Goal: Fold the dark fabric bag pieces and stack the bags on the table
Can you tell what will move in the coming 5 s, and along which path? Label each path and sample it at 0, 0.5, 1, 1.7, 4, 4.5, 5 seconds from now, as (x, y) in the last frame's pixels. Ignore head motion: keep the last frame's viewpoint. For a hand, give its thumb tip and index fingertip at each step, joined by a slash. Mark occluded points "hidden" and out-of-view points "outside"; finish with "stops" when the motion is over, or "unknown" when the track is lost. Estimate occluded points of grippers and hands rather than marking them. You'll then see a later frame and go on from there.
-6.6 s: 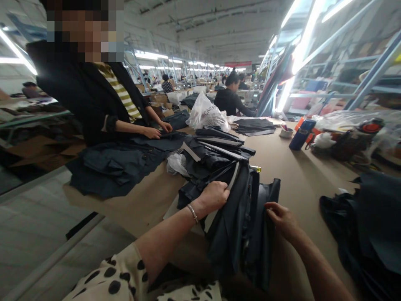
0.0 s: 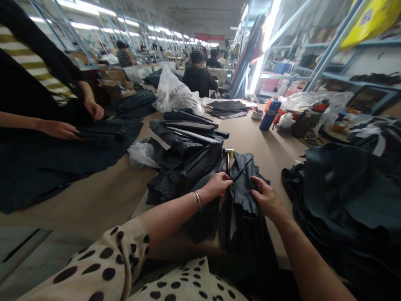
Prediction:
dark fabric bag piece: (246, 192) (270, 188) (253, 198) (264, 177) (254, 254) (362, 156) (356, 196)
left hand: (232, 181)/(231, 181) (248, 181)/(250, 189) (236, 164)/(234, 164) (249, 150)/(255, 153) (242, 161)/(235, 162) (241, 154)/(243, 153) (240, 200)/(245, 200)
right hand: (253, 189)/(253, 177) (288, 179)/(291, 178) (302, 181)/(297, 175) (281, 156)/(280, 162) (259, 171)/(265, 181) unknown

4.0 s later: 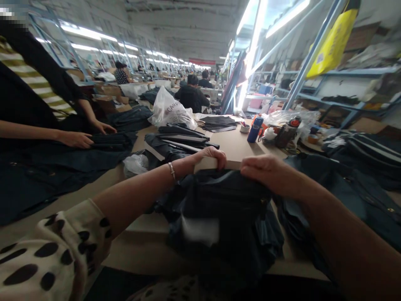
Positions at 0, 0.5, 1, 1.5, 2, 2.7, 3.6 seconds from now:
dark fabric bag piece: (219, 213) (294, 158) (297, 186) stops
dark fabric bag piece: hidden (242, 218) (242, 218) (241, 208) (232, 209) (226, 200) (213, 190)
left hand: (226, 167)/(221, 168) (227, 162)/(228, 162) (229, 205)/(233, 204) (216, 204)/(223, 204) (236, 195)/(233, 193) (228, 182)/(227, 183) (223, 175)/(223, 171)

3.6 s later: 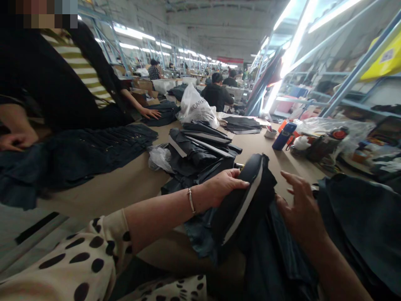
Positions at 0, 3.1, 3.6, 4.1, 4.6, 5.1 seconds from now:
dark fabric bag piece: (276, 259) (276, 259) (269, 244) (264, 235) (261, 237) (263, 219)
left hand: (255, 188)/(253, 181) (267, 228)/(268, 224) (275, 214)/(272, 222) (262, 209)/(264, 211) (265, 212)/(266, 213) (267, 201)/(269, 190)
right hand: (276, 192)/(277, 177) (318, 235)/(311, 213) (280, 228)/(276, 225) (269, 228)/(271, 219) (269, 223)/(265, 215) (272, 200)/(258, 187)

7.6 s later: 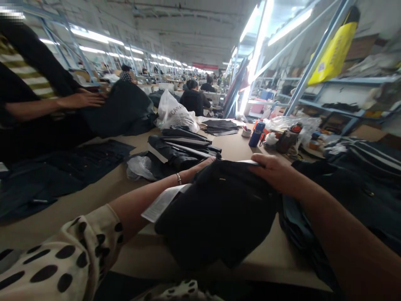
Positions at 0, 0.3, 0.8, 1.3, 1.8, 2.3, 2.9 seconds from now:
dark fabric bag piece: (216, 213) (214, 195) (280, 192) stops
dark fabric bag piece: hidden hidden (194, 206) (196, 206) (195, 205) (209, 194) (221, 205)
right hand: (245, 171)/(249, 176) (248, 169)/(246, 187) unknown

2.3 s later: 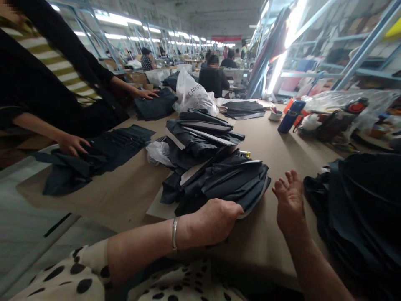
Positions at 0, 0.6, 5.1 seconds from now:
dark fabric bag piece: (232, 188) (246, 202) outside
left hand: (232, 218)/(241, 220) (253, 242)/(255, 242) (250, 199)/(250, 197)
right hand: (276, 182)/(292, 171) (282, 221)/(270, 216) (366, 199)/(336, 189)

